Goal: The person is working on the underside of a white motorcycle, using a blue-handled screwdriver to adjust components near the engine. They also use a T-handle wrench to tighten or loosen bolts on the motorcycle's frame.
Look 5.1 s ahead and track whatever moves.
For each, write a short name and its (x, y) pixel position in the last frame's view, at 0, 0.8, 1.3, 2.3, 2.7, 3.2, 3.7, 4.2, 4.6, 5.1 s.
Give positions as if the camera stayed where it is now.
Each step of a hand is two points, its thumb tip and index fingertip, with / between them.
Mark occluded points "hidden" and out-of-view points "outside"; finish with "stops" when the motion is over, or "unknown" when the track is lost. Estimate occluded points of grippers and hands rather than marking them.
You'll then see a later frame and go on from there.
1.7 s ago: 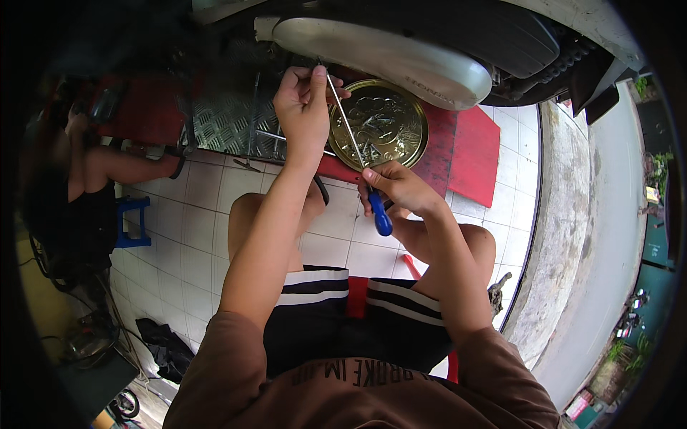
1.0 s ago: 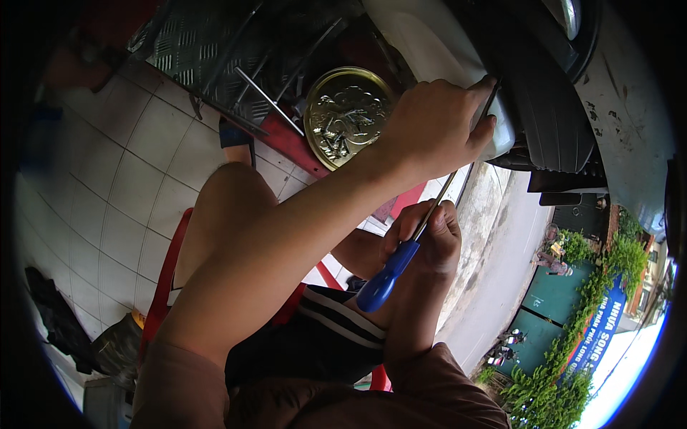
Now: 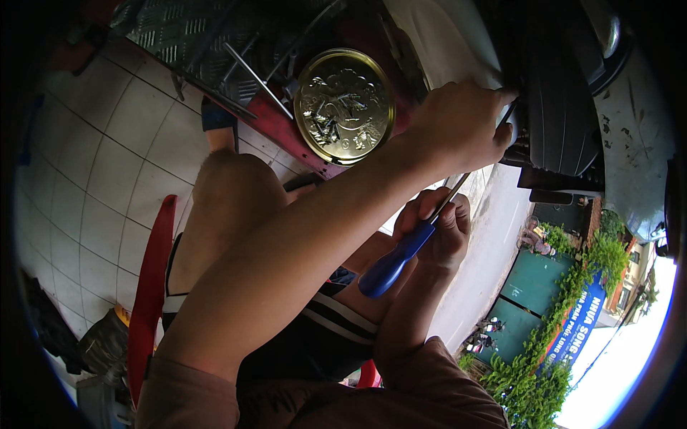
blue-handled screwdriver: (423, 231) (437, 241) (441, 242) (446, 243) (452, 251) (450, 247) (475, 255) (450, 246) (428, 225) (450, 227)
left hand: (504, 129)/(507, 94) (507, 140)/(508, 109) (507, 139)/(508, 109) (507, 139)/(508, 102) (512, 139)/(510, 99) (513, 141)/(513, 105) (512, 160)/(497, 157) (493, 179)/(489, 169) (481, 151)/(470, 142) (407, 255)/(422, 273)
right hand: (461, 204)/(424, 212) (463, 221)/(441, 223) (471, 215)/(446, 226) (473, 215)/(449, 226) (480, 224)/(459, 232) (474, 221)/(453, 230) (497, 227)/(481, 243) (482, 214)/(449, 215) (450, 210)/(431, 211) (478, 199)/(459, 193)

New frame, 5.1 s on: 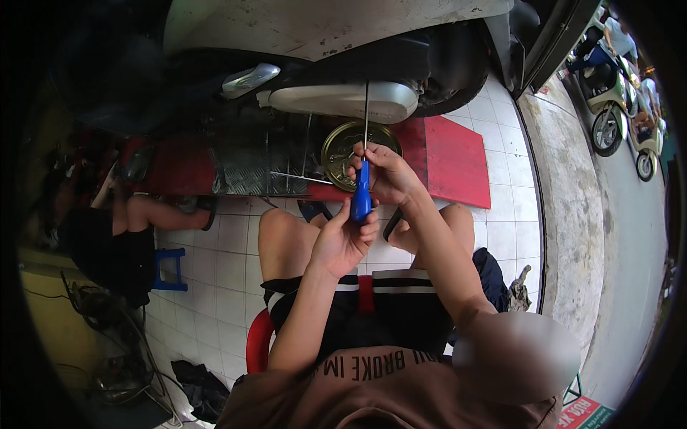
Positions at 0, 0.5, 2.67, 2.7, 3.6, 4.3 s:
blue-handled screwdriver: (364, 168) (372, 164) (375, 166) (374, 167) (370, 155) (372, 163)
left hand: (343, 195)/(373, 202) (382, 195)/(364, 190) (371, 189)/(389, 211) (371, 190)/(394, 213) (355, 188)/(383, 196) (363, 188)/(386, 208)
right hand: (367, 144)/(358, 151) (367, 163)/(362, 174) (376, 151)/(363, 159) (376, 151)/(362, 159) (375, 150)/(360, 159) (376, 149)/(357, 156)

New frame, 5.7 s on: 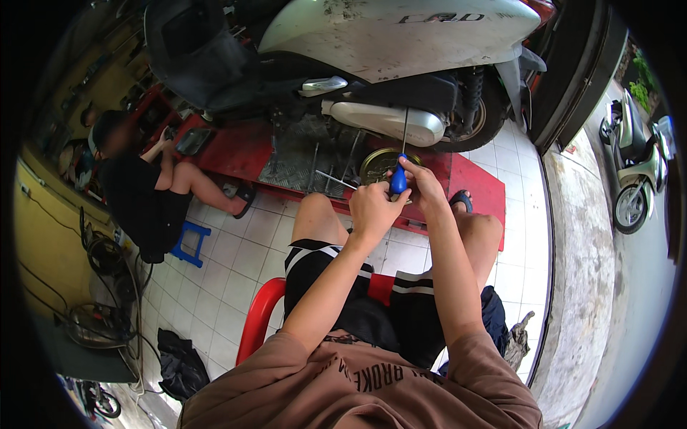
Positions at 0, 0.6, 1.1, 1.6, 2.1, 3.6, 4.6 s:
blue-handled screwdriver: (401, 164) (400, 157) (398, 154) (399, 159) (401, 153) (401, 158) (413, 152)
left hand: (410, 190)/(392, 200) (384, 176)/(409, 185) (386, 169)/(395, 185) (410, 188)/(395, 198) (389, 178)/(407, 183) (406, 180)/(394, 195) (405, 165)/(423, 183)
right hand: (402, 157)/(397, 168) (405, 157)/(391, 162) (406, 155)/(402, 161) (401, 158)/(392, 160) (405, 154)/(390, 147) (403, 150)/(403, 165) (417, 144)/(403, 152)

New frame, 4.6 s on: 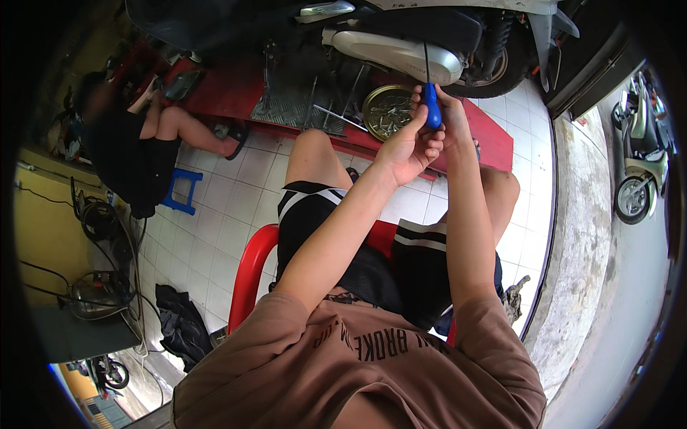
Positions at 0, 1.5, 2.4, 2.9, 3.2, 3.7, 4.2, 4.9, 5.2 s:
blue-handled screwdriver: (430, 90) (447, 133) (457, 137) (454, 136) (436, 129) (387, 133) (384, 139) stops
left hand: (421, 103)/(440, 126) (396, 126)/(393, 120) (406, 120)/(407, 118) (400, 118)/(402, 113) (372, 107)/(373, 106) (311, 92)/(315, 88) (306, 99)/(306, 91) (304, 101)/(304, 95) (306, 102)/(306, 97)
right hand: (434, 82)/(417, 89) (454, 137)/(450, 131) (463, 135)/(457, 131) (461, 136)/(456, 131) (445, 135)/(437, 121) (393, 141)/(386, 124) (390, 147)/(382, 130) (388, 150)/(380, 133) (386, 147)/(375, 132)

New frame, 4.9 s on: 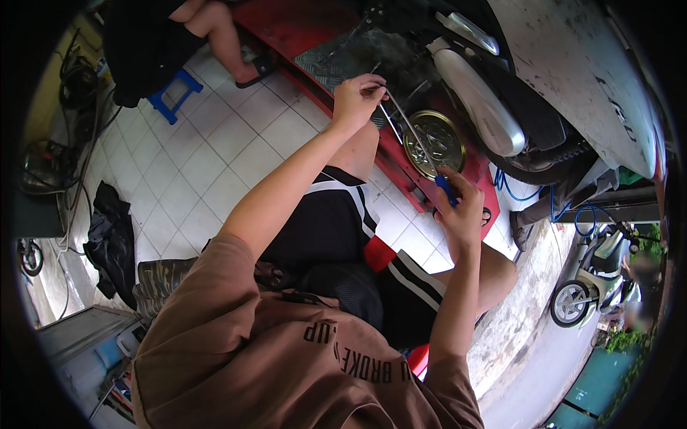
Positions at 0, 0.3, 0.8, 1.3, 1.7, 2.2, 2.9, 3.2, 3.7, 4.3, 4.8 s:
blue-handled screwdriver: (440, 180) (440, 179) (469, 183) (454, 170) (429, 141) (435, 168) (448, 175) (468, 163) (470, 159) (452, 113) (439, 102)
small dark screw: (382, 86) (383, 88) (466, 93) hidden hidden hidden hidden hidden hidden hidden hidden
left hand: (383, 88)/(385, 82) (383, 90)/(386, 85) (469, 103)/(467, 90) (451, 95)/(449, 92) (447, 85)/(437, 72) (458, 123)/(459, 103) (485, 115)/(484, 96) (493, 104)/(491, 79) (495, 99)/(492, 75) (457, 90)/(461, 97) (401, 106)/(416, 136)
right hand: (440, 190)/(442, 171) (442, 188)/(442, 169) (470, 187)/(470, 181) (449, 176)/(456, 175) (417, 140)/(420, 140) (424, 164)/(427, 165) (441, 183)/(449, 181) (459, 166)/(470, 161) (462, 163)/(473, 157) (465, 112)/(449, 110) (444, 103)/(432, 93)

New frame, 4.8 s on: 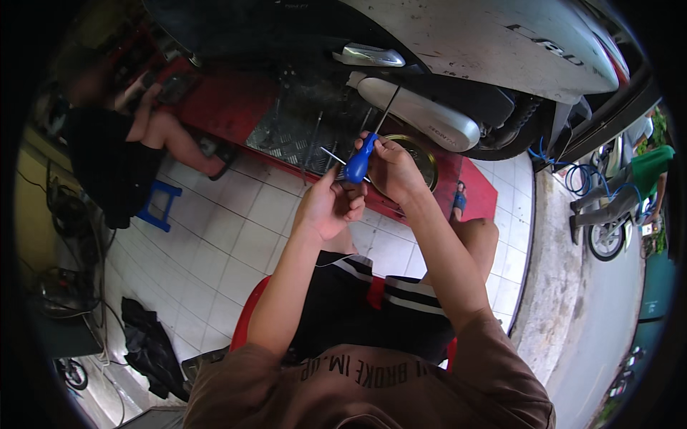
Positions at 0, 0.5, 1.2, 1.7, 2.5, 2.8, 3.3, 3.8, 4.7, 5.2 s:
left hand: (337, 163)/(361, 184) (348, 167)/(337, 164) (360, 172)/(384, 187) (366, 178)/(354, 175) (369, 173)/(356, 165) (354, 154)/(373, 172) (381, 170)/(381, 184) (372, 172)/(355, 173) (376, 166)/(360, 169) (359, 148)/(367, 169)
right hand: (375, 139)/(362, 134) (368, 138)/(360, 149) (376, 149)/(364, 147) (373, 142)/(370, 147) (374, 130)/(365, 140) (378, 134)/(366, 137) (380, 134)/(364, 133) (376, 135)/(370, 143) stops

